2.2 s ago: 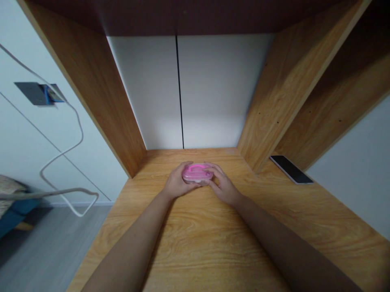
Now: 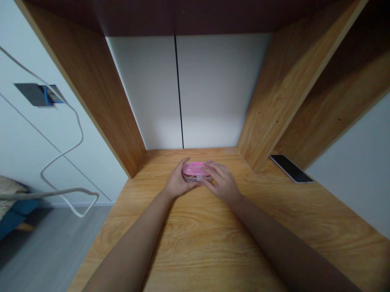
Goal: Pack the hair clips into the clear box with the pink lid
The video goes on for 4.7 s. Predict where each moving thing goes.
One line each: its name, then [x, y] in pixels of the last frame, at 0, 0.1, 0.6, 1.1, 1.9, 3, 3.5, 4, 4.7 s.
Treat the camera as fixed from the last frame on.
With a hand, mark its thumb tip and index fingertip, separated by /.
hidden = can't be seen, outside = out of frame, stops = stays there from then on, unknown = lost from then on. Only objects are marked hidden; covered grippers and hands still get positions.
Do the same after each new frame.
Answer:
left hand: [200, 184]/[189, 159] [199, 185]/[189, 158] [199, 185]/[190, 159] [196, 178]/[192, 163] [197, 180]/[190, 161] [197, 181]/[182, 155] [197, 181]/[192, 163] [200, 185]/[194, 166] [200, 184]/[194, 167]
right hand: [204, 179]/[200, 169] [206, 176]/[204, 168] [207, 176]/[206, 166] [208, 176]/[205, 166] [210, 174]/[207, 165] [204, 179]/[206, 161] [203, 179]/[204, 162] [203, 180]/[205, 165] [205, 178]/[204, 175]

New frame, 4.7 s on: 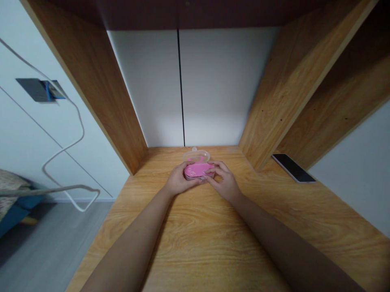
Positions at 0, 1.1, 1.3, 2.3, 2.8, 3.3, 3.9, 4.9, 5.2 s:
clear plastic box: [197, 171] [191, 163] stops
pink oval lid: [199, 170] [200, 172] [203, 173] [219, 172] [224, 167] [224, 167] [222, 164] [232, 161] [242, 163]
left hand: [201, 182]/[195, 164] [197, 176]/[188, 158] [196, 174]/[186, 158] [191, 168]/[180, 158] stops
right hand: [206, 176]/[205, 173] [204, 180]/[203, 167] [206, 182]/[205, 162] [223, 168]/[220, 163] [229, 162]/[229, 160] [227, 163]/[226, 160] [226, 163]/[225, 160] [227, 169]/[225, 166] [228, 169]/[230, 169]

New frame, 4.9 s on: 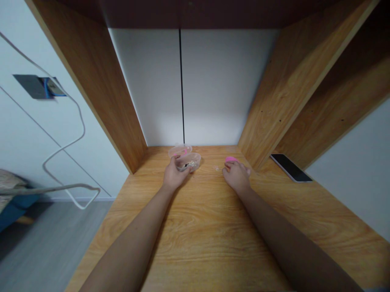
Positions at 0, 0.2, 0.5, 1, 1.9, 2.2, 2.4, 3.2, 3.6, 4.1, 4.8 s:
clear plastic box: [188, 161] [189, 161] [190, 161] [196, 165] [202, 167] [203, 167] [203, 168] [205, 172] [207, 173] [205, 172] [197, 168]
pink oval lid: [232, 161] [241, 162] [245, 164] stops
black hair clip: hidden hidden hidden hidden hidden hidden hidden hidden [212, 196] [216, 202] [216, 202]
bunch of metal hair clips: [190, 165] [191, 165] [191, 165] [196, 168] [203, 173] [205, 175] [202, 176] [207, 185] [209, 190] [208, 197] [208, 197]
left hand: [191, 167]/[181, 157] [191, 169]/[182, 157] [192, 170]/[183, 156] [196, 176]/[192, 159] [200, 181]/[184, 151] unknown
right hand: [226, 168]/[225, 165] [227, 168]/[230, 168] [226, 167]/[231, 163] [214, 169]/[211, 156] [213, 170]/[212, 162] [214, 170]/[212, 165] [216, 168]/[212, 166] [223, 170]/[219, 176] [226, 172]/[222, 178] [224, 171]/[220, 173] [213, 173]/[207, 168]

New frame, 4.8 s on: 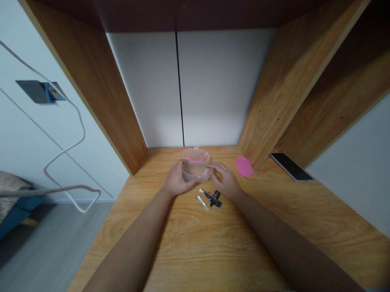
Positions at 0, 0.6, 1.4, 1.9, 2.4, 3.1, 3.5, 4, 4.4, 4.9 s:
black hair clip: [216, 202] [216, 202] [216, 202] [215, 206] [214, 209] [214, 214] stops
bunch of metal hair clips: [208, 197] [208, 197] [208, 197] [205, 195] [202, 198] [194, 201] [195, 188] [203, 180] [197, 186] [208, 199]
left hand: [198, 180]/[189, 164] [197, 177]/[190, 167] [194, 176]/[191, 165] [194, 178]/[193, 164] [194, 180]/[194, 164] [195, 180]/[194, 163] [196, 180]/[193, 162] [193, 175]/[189, 160] [189, 172]/[187, 162] [202, 186]/[196, 184]
right hand: [212, 173]/[206, 168] [212, 173]/[205, 170] [203, 194]/[203, 190] [204, 193]/[203, 192] [199, 198]/[202, 197] [194, 202]/[194, 201] [197, 189]/[193, 188] [201, 180]/[199, 178] [198, 189]/[197, 187] [210, 178]/[207, 178]

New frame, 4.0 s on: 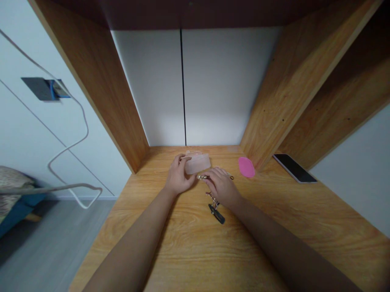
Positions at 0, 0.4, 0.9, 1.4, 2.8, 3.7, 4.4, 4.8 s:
pink oval lid: [247, 168] [247, 168] [247, 168] [247, 168] [247, 168] [247, 166] [195, 191] [173, 179]
bunch of metal hair clips: [205, 180] [200, 186] [210, 199] [204, 199] stops
left hand: [195, 175]/[192, 160] [192, 172]/[190, 161] [204, 186]/[198, 184] [195, 188]/[190, 194] [200, 190]/[204, 184] [206, 202]/[209, 193] [199, 201]/[200, 183] [180, 179]/[172, 176]
right hand: [204, 179]/[201, 178] [200, 189]/[199, 187] [212, 178]/[209, 178] [205, 184]/[206, 174] [212, 180]/[212, 182] [245, 171]/[249, 172] [211, 191]/[210, 191] [218, 187]/[218, 190]

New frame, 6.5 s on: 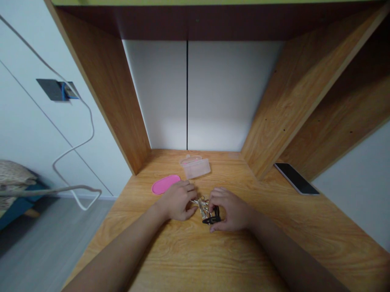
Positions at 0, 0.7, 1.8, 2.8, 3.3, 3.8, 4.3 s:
black hair clip: [211, 220] [213, 213] [207, 204] [207, 205] [200, 204] [198, 188] [203, 192]
black hair clip: [216, 212] [216, 210] [216, 213] [214, 211] [211, 204] [207, 196] [205, 198]
left hand: [195, 209]/[194, 204] [206, 218]/[197, 216] [204, 214]/[197, 215] [202, 209]/[206, 207] [205, 209]/[204, 208] [198, 191]/[200, 191] [201, 196]/[204, 195]
right hand: [210, 232]/[211, 215] [207, 219]/[208, 216] [212, 203]/[208, 197] [210, 210]/[210, 206] [209, 203]/[208, 198] [213, 199]/[209, 202] [213, 201]/[205, 201]

